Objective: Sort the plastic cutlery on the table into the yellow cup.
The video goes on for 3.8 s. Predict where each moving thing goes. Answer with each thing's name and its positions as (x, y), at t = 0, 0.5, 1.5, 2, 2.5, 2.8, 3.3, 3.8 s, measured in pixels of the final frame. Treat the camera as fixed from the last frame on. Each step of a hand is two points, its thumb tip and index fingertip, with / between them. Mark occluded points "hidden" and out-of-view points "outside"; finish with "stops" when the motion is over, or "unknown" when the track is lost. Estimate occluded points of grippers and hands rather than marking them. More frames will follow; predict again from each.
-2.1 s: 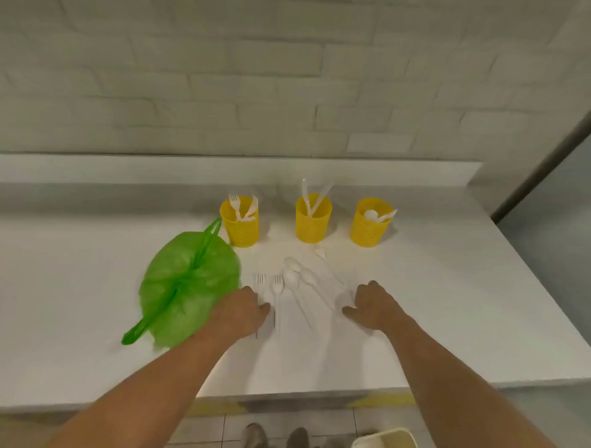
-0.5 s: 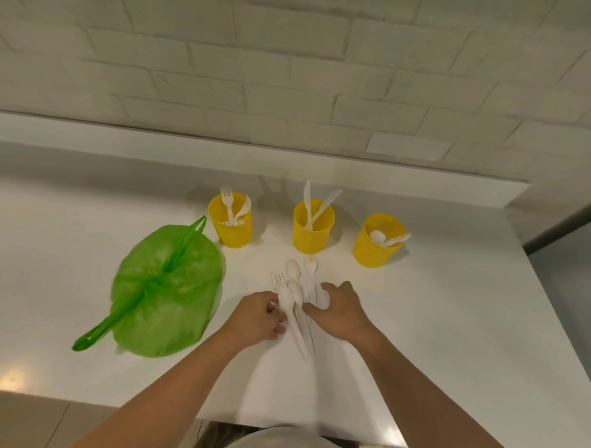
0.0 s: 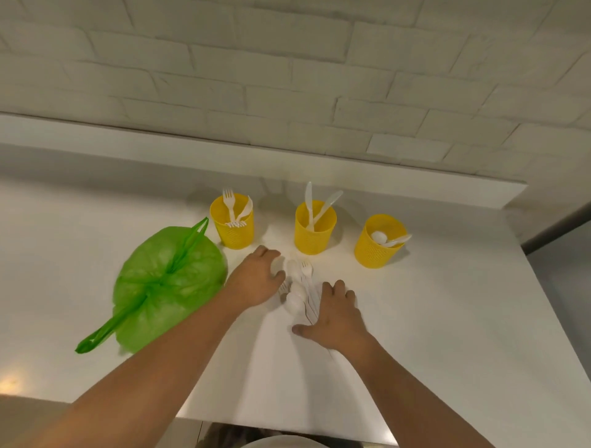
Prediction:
bunch of white plastic cutlery: (299, 291) (310, 296) (297, 282) (306, 270) (312, 266) (298, 245) (275, 233) (281, 229)
white plastic spoon: hidden hidden hidden hidden hidden hidden (308, 231) (377, 197)
left hand: (280, 273)/(277, 257) (294, 267)/(302, 250) (278, 268)/(280, 260) (283, 249)/(294, 255) (334, 264)/(344, 261) (317, 237)/(331, 236) (298, 227)/(305, 229) (305, 211)/(304, 214)
right hand: (290, 328)/(323, 296) (310, 336)/(329, 305) (305, 302)/(316, 285) (306, 287)/(310, 278) (299, 284)/(287, 269) (313, 249)/(293, 246) (309, 240)/(300, 241) (372, 200)/(371, 216)

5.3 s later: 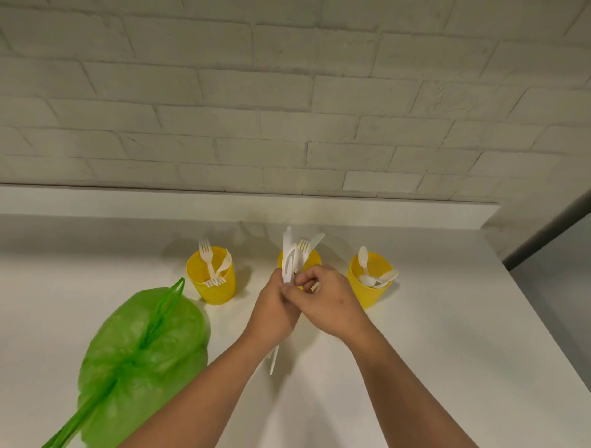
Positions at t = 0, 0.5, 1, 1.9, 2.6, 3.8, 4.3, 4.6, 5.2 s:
bunch of white plastic cutlery: (289, 277) (285, 285) (281, 284) (271, 269) (267, 271) (254, 283) (268, 278) (265, 279) (248, 275)
white plastic knife: hidden hidden hidden hidden hidden hidden hidden (285, 257) (313, 236)
white plastic spoon: hidden hidden hidden hidden hidden hidden (258, 284) (253, 283) (244, 285)
left hand: (307, 296)/(297, 289) (308, 301)/(299, 273) (288, 283)/(301, 280) (292, 276)/(291, 263) (257, 251)/(292, 269) (279, 287)/(286, 280) (286, 293)/(287, 296) (280, 287)/(296, 288) (268, 280)/(274, 279)
right hand: (285, 286)/(296, 285) (296, 281)/(293, 284) (291, 283)/(290, 278) (281, 297)/(280, 275) (287, 293)/(286, 290) (297, 242)/(306, 220) (284, 272)/(269, 268) (282, 260)/(281, 267) (325, 222)/(321, 222)

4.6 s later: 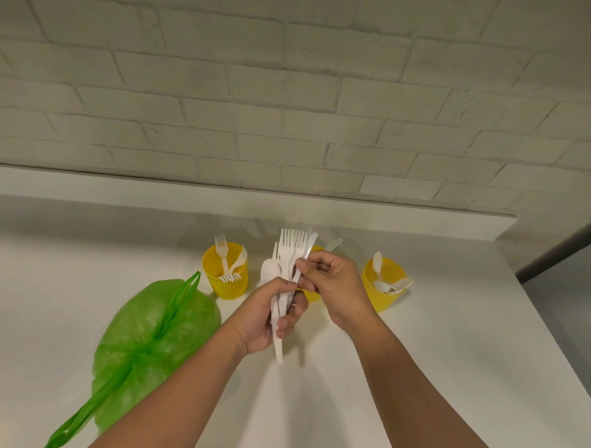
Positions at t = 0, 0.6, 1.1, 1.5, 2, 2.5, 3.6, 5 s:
bunch of white plastic cutlery: (284, 279) (265, 274) (270, 268) (281, 266) (287, 262) (287, 261) (324, 267) (271, 253)
white plastic knife: (304, 259) (334, 239) (309, 245) stops
white plastic spoon: (272, 282) (260, 283) (267, 279) (280, 274) (346, 259) (328, 250) (349, 251) (381, 266)
left hand: (298, 288)/(314, 291) (284, 279)/(290, 279) (291, 257)/(279, 280) (308, 260)/(297, 278) (294, 284)/(314, 275) (290, 281)/(298, 296) (332, 274)/(327, 294) (276, 264)/(286, 266)
right hand: (300, 261)/(298, 268) (345, 226)/(341, 225) (299, 303)/(300, 292) (282, 310)/(285, 302) (324, 272)/(325, 277) (293, 271)/(295, 271) (337, 257)/(327, 267) (273, 249)/(267, 251)

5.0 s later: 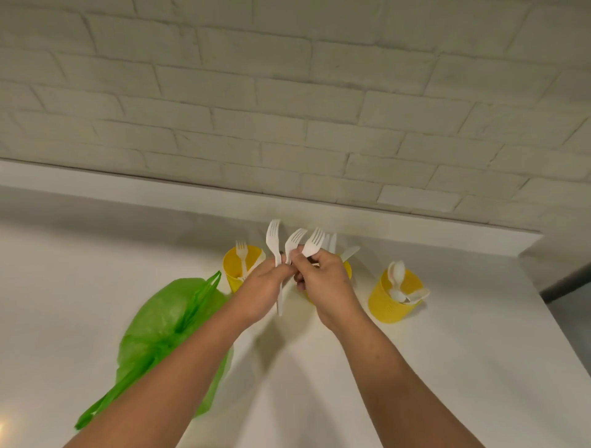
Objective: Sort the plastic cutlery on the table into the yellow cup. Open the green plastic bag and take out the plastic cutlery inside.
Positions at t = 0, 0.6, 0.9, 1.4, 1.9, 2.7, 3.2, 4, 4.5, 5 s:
bunch of white plastic cutlery: (291, 256) (282, 244) (294, 257) (308, 287) (312, 285) (311, 270) (265, 234) (248, 253) stops
green plastic bag: (168, 337) (168, 337) (168, 337) (168, 337) (168, 337) (168, 337) (168, 337) (168, 337) (168, 337) (160, 368)
small white plastic spoon: hidden hidden hidden hidden (344, 334) (405, 270) hidden hidden hidden hidden
left hand: (296, 267)/(305, 270) (290, 256)/(266, 270) (308, 262)/(312, 271) (320, 294)/(323, 302) (325, 288)/(328, 297) (325, 276)/(331, 282) (274, 246)/(262, 253) (242, 253)/(236, 227) (193, 229)/(193, 230) (154, 354)/(176, 338)
right hand: (293, 252)/(287, 254) (286, 234)/(279, 247) (368, 286)/(358, 276) (346, 305)/(346, 289) (363, 333)/(347, 328) (397, 266)/(410, 253) (272, 230)/(274, 239) (256, 239)/(251, 228) (233, 242)/(223, 240) (177, 359)/(190, 340)

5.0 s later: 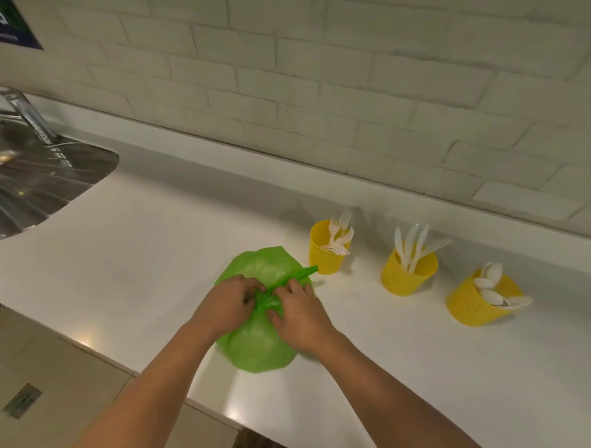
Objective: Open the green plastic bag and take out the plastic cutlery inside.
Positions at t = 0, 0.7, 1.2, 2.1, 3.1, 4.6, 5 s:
green plastic bag: (262, 312) (289, 357) (279, 360) (278, 348) (272, 358) (283, 351) (279, 350)
left hand: (246, 301)/(264, 292) (293, 329)/(292, 330) (284, 311)/(284, 312) (247, 269)/(251, 265) (287, 276)/(294, 267) (266, 289)/(277, 259) (266, 265)/(275, 248)
right hand: (268, 310)/(276, 297) (315, 337)/(315, 337) (290, 329)/(296, 323) (346, 322)/(346, 328) (346, 269)/(343, 250) (316, 363)/(330, 341) (301, 327)/(329, 309)

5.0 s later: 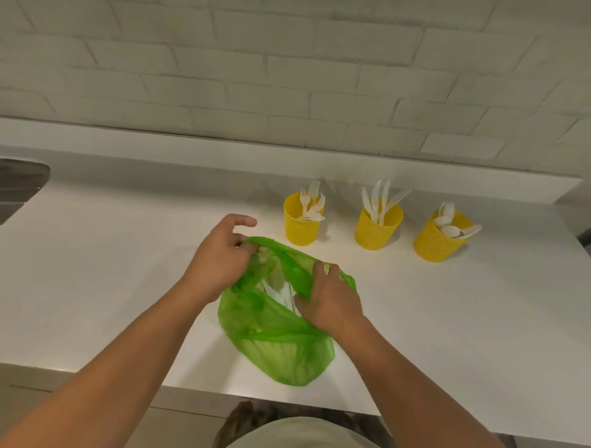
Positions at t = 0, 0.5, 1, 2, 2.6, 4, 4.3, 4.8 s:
pile of white plastic cutlery: (281, 294) (283, 287) (292, 295) (292, 288) (285, 295) (284, 292) stops
left hand: (250, 241)/(256, 222) (258, 244)/(248, 238) (245, 269)/(250, 248) (250, 254)/(251, 254) (262, 261)/(231, 242) (267, 286)/(250, 250) (264, 286)/(250, 243) (262, 285)/(254, 244)
right hand: (295, 295)/(316, 273) (332, 287)/(321, 283) (335, 313)/(329, 295) (323, 284)/(328, 280) (320, 286)/(327, 279) (288, 314)/(305, 287) stops

